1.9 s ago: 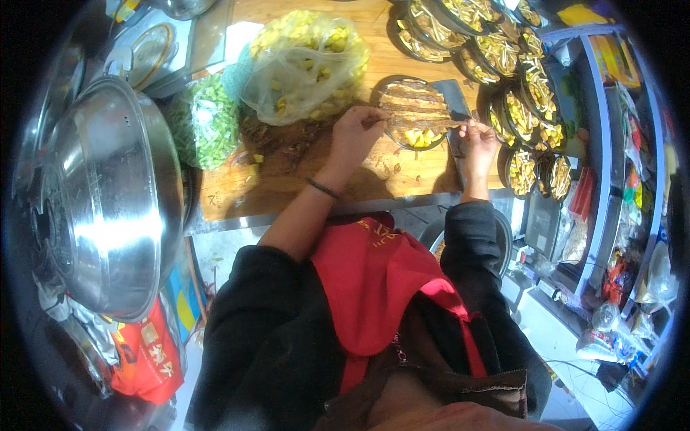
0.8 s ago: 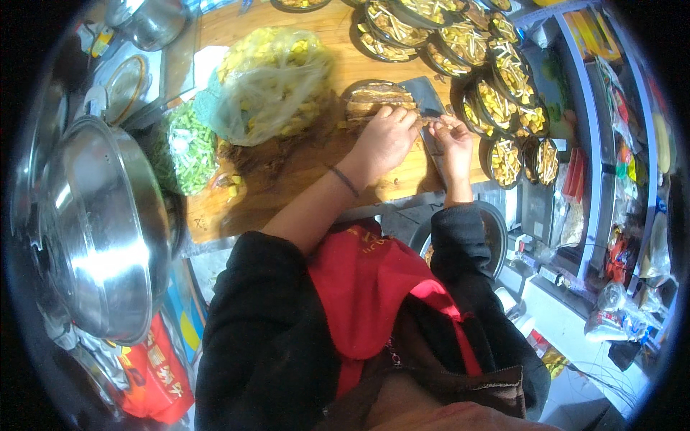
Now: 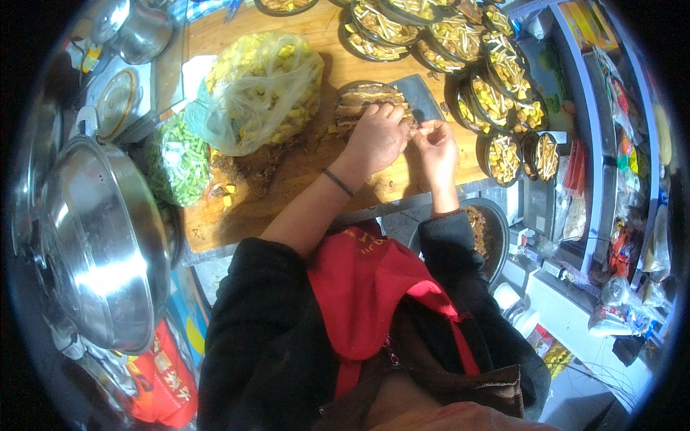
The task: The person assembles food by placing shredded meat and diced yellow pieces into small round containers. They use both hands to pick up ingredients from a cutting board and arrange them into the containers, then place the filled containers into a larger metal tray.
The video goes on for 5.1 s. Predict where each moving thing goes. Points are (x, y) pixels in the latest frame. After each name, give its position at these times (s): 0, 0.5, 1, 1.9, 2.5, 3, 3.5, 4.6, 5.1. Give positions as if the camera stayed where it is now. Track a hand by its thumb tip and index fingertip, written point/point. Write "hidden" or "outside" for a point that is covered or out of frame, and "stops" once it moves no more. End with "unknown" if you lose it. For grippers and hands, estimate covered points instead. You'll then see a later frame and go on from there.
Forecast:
long thin meat strip: (412, 128) (407, 126) (401, 125) (376, 124) stops
marinated pork belly slice: hidden hidden hidden hidden hidden hidden hidden (494, 257) (430, 187)
left hand: (404, 140)/(407, 127) (404, 151)/(407, 139) (398, 155)/(403, 142) (343, 138)/(343, 130) (331, 131)/(333, 121) (339, 167)/(339, 166) (386, 149)/(378, 150) (393, 178)/(393, 174) (429, 193)/(430, 181)
right hand: (414, 132)/(421, 124) (416, 127)/(416, 120) (412, 119)/(414, 121) (419, 137)/(421, 133) (467, 250)/(468, 247) (410, 274)/(407, 280) (405, 272)/(405, 277) (493, 270)/(493, 265) (421, 209)/(427, 186)

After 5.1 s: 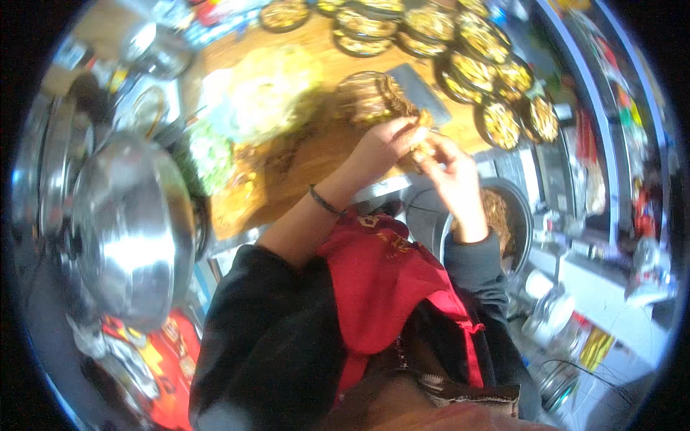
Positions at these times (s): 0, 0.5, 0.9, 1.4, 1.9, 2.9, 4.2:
steel cleaver: (423, 97) (423, 97) (423, 97) (423, 97) (423, 97) (452, 106) (385, 141)
marinated pork belly slice: (420, 138) (312, 127) (322, 140) (338, 145) (333, 152) (340, 148) (330, 129)
left hand: (419, 141)/(420, 134) (304, 132)/(317, 130) (309, 145)/(314, 146) (315, 141)/(312, 145) (309, 149)/(305, 151) (311, 169)/(306, 162) (323, 118)/(322, 113)
right hand: (418, 159)/(420, 139) (306, 146)/(300, 109) (334, 154)/(326, 138) (353, 148)/(353, 153) (353, 150)/(353, 149) (460, 144)/(469, 131) (422, 182)/(425, 177)

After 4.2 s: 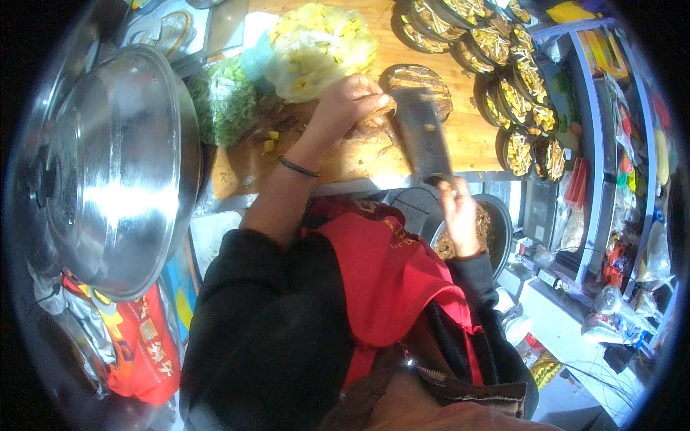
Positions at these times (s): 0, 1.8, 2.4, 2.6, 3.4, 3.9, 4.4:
steel cleaver: (425, 140) (461, 118) stops
marinated pork belly slice: (377, 111) (422, 135) (426, 112) (425, 112) (424, 112) (429, 108) (427, 106)
left hand: (381, 99)/(378, 94) (417, 137)/(420, 127) (402, 111)/(399, 103) (398, 110)/(396, 103) (396, 114)/(393, 109) (413, 114)/(410, 108) (413, 109)/(409, 103)
right hand: (442, 186)/(444, 182) (435, 133)/(432, 127) (452, 115)/(452, 112) (452, 112)/(452, 108) (453, 114)/(454, 111) (442, 118)/(446, 108) (442, 111)/(444, 107)

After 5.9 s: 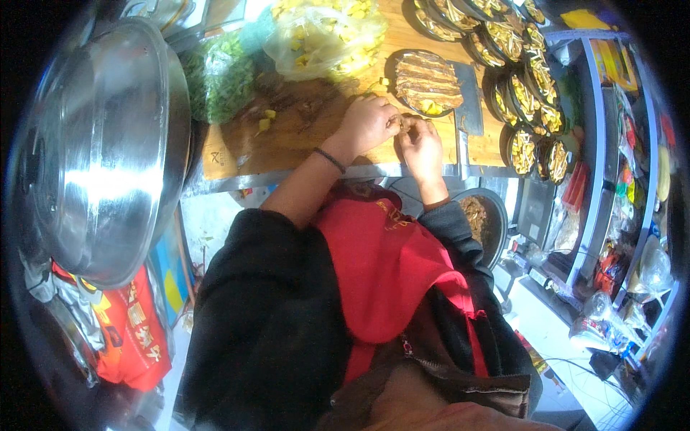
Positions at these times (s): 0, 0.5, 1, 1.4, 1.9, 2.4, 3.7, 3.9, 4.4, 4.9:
short brown meat piece: (400, 124) (408, 127) (404, 123) (401, 124) (393, 131) (405, 123) (416, 127) (423, 133) (425, 107) (421, 106)
left hand: (394, 122)/(394, 117) (408, 119)/(400, 126) (386, 120)/(385, 116) (390, 130)/(387, 123) (365, 112)/(365, 107) (393, 123)/(396, 112) (396, 127)/(400, 118) (403, 131)/(406, 126) (410, 106)/(401, 103) (405, 101)/(397, 100)
right hand: (402, 132)/(409, 121) (414, 125)/(412, 116) (417, 122)/(415, 119) (396, 123)/(401, 105) (387, 132)/(393, 115) (393, 130)/(407, 98) (432, 131)/(430, 121) (434, 131)/(431, 122) (437, 107)/(439, 101) (435, 108)/(438, 103)

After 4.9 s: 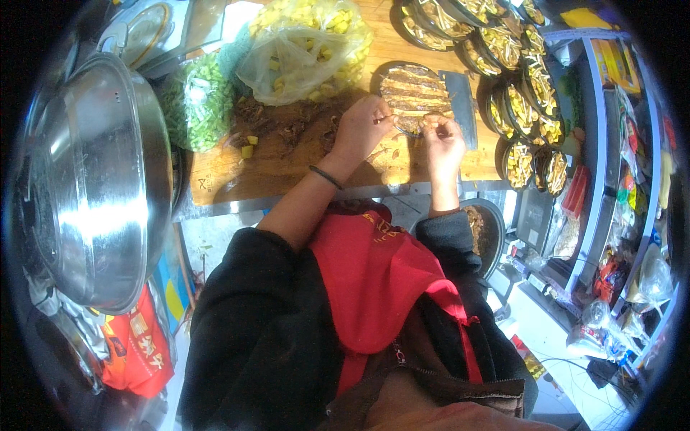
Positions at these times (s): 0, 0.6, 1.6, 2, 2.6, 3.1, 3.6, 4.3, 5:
ragged brown meat piece: hidden hidden (277, 142) (277, 142) (277, 142) (316, 139) (343, 143) (363, 155) (398, 150)
small meat scrap: hidden hidden (326, 139) (326, 139) (338, 143) (328, 156) (328, 156) hidden hidden
left hand: (392, 120)/(383, 118) (362, 91)/(385, 92) (267, 137)/(265, 125) (271, 117)/(268, 116) (327, 127)/(334, 130) (325, 125)/(333, 121) (342, 130)/(346, 126) (368, 150)/(375, 129) (391, 135)/(397, 127)
right hand: (424, 125)/(428, 119) (434, 125)/(436, 118) (380, 152)/(368, 131) (367, 154)/(356, 133) (345, 143)/(345, 130) (360, 146)/(359, 124) (367, 139)/(364, 128) (378, 143)/(374, 133) (413, 146)/(411, 135)

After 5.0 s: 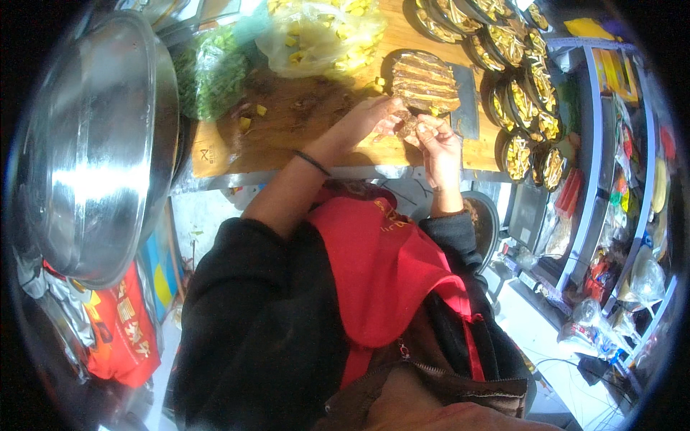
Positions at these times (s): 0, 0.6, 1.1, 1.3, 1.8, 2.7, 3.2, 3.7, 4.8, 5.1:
ragged brown meat piece: (410, 127) (422, 125) (425, 125) (434, 118) (441, 112) (442, 109) (433, 108) (433, 108) hidden hidden
left hand: (401, 115)/(406, 109) (401, 131)/(406, 121) (405, 119)/(401, 113) (414, 117)/(410, 108) (428, 109)/(423, 92) (425, 108)/(425, 103) (411, 91)/(415, 84) (415, 100)/(417, 95) (381, 132)/(386, 125) (383, 126)/(384, 122)
right hand: (422, 127)/(420, 117) (419, 132)/(421, 118) (428, 126)/(431, 121) (440, 124)/(442, 118) (450, 111)/(454, 110) (455, 112)/(455, 111) (453, 113)/(456, 108) (444, 115)/(450, 116) (396, 129)/(395, 116) (389, 130)/(388, 125)

